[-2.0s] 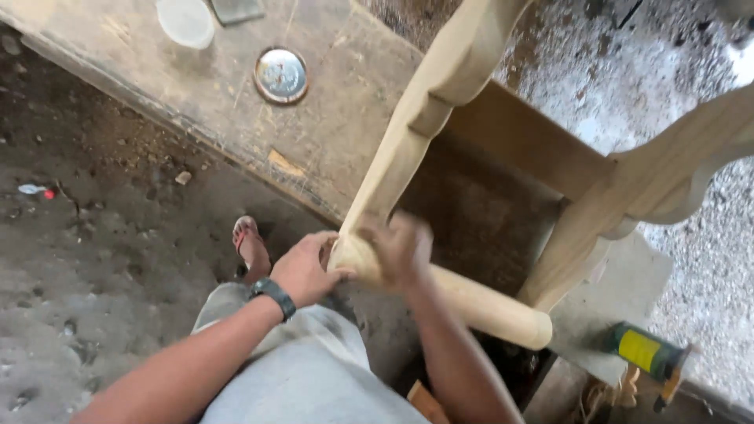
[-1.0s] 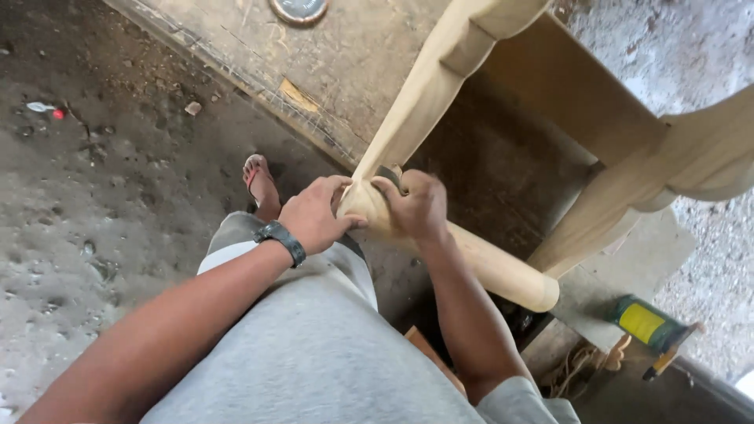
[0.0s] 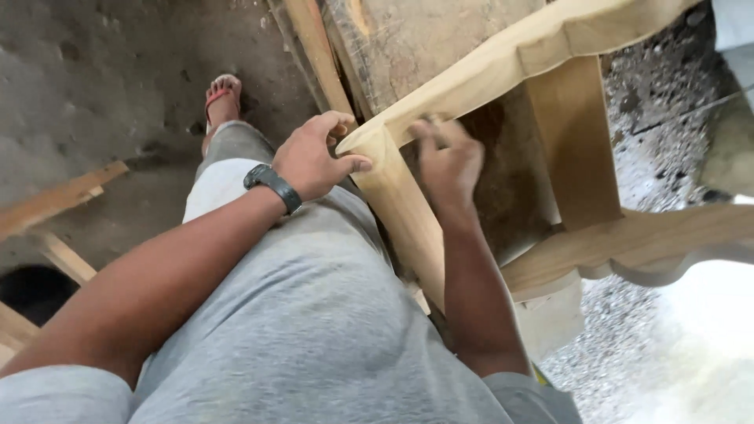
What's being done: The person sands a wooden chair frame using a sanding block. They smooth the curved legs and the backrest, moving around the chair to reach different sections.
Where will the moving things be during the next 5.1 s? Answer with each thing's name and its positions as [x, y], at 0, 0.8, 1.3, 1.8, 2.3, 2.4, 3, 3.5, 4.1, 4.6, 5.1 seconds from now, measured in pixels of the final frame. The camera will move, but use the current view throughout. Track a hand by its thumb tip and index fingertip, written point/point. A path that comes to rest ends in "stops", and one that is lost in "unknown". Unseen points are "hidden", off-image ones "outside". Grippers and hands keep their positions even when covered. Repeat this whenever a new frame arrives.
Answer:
folded dark sandpaper piece: [431, 125] [421, 133] [414, 137] [460, 109] [408, 130] [475, 104] [435, 123] [471, 102] [527, 69] [492, 101] [462, 127]
right hand: [408, 122]/[430, 143] [406, 132]/[435, 154] [416, 123]/[434, 139] [436, 105]/[440, 122] [403, 118]/[416, 137] [447, 94]/[455, 116] [425, 119]/[431, 130] [426, 126]/[440, 146] [511, 60]/[513, 96] [462, 93]/[464, 123] [452, 103]/[461, 132]

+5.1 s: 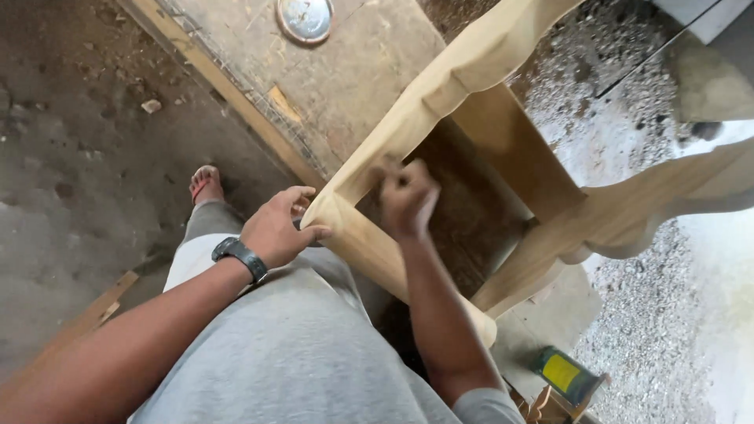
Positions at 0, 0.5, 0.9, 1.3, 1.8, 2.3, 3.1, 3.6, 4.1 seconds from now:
folded dark sandpaper piece: [397, 174] [385, 199] [418, 200] [416, 167] [416, 138] [387, 159] [371, 166] [392, 154] [422, 121]
left hand: [328, 230]/[311, 190] [344, 229]/[328, 191] [439, 258]/[423, 191] [415, 166]/[430, 138] [404, 139]/[434, 126] [395, 160]/[412, 147] [367, 164]/[389, 164] [394, 159]/[408, 149] [404, 137]/[430, 134]
right hand: [381, 157]/[398, 178] [388, 202]/[387, 206] [415, 196]/[404, 195] [437, 220]/[428, 228] [434, 250]/[433, 249] [425, 264]/[425, 261] [428, 263]/[426, 262] stops

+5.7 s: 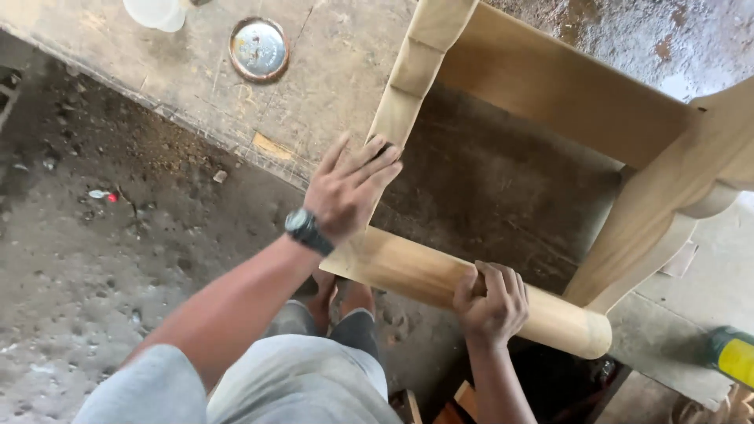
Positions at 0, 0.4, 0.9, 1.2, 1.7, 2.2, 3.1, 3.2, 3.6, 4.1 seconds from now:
folded dark sandpaper piece: [379, 151] [385, 144] [392, 137] [386, 141] [375, 147] [402, 97] [383, 140] [374, 145] [334, 167] [352, 143]
left hand: [390, 169]/[404, 158] [407, 129]/[423, 122] [402, 145]/[418, 136] [399, 130]/[420, 124] [381, 160]/[400, 153] [394, 125]/[414, 118] [385, 147]/[409, 143] [398, 121]/[423, 115] [338, 147]/[356, 137] [385, 154]/[373, 145]

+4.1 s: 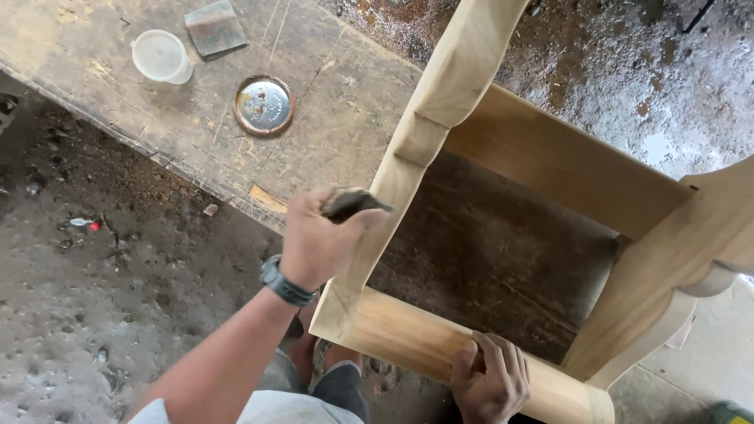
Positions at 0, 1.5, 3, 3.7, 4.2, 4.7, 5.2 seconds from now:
folded dark sandpaper piece: [351, 205] [367, 192] [386, 188] [364, 243] [386, 178] [381, 166] [339, 237]
left hand: [384, 217]/[373, 207] [392, 193]/[367, 210] [407, 186]/[386, 180] [394, 232]/[358, 238] [381, 248]/[350, 245] [417, 179]/[390, 167] [377, 221]/[347, 232]

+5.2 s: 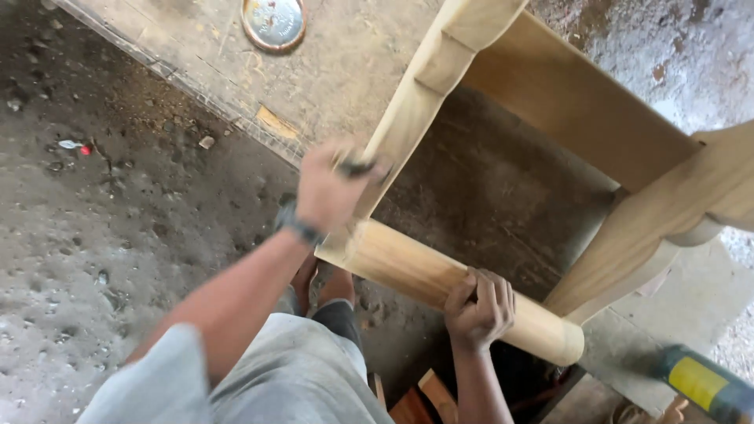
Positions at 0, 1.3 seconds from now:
folded dark sandpaper piece: [356, 167] [341, 177]
left hand: [394, 153]/[364, 162] [376, 170]/[352, 180]

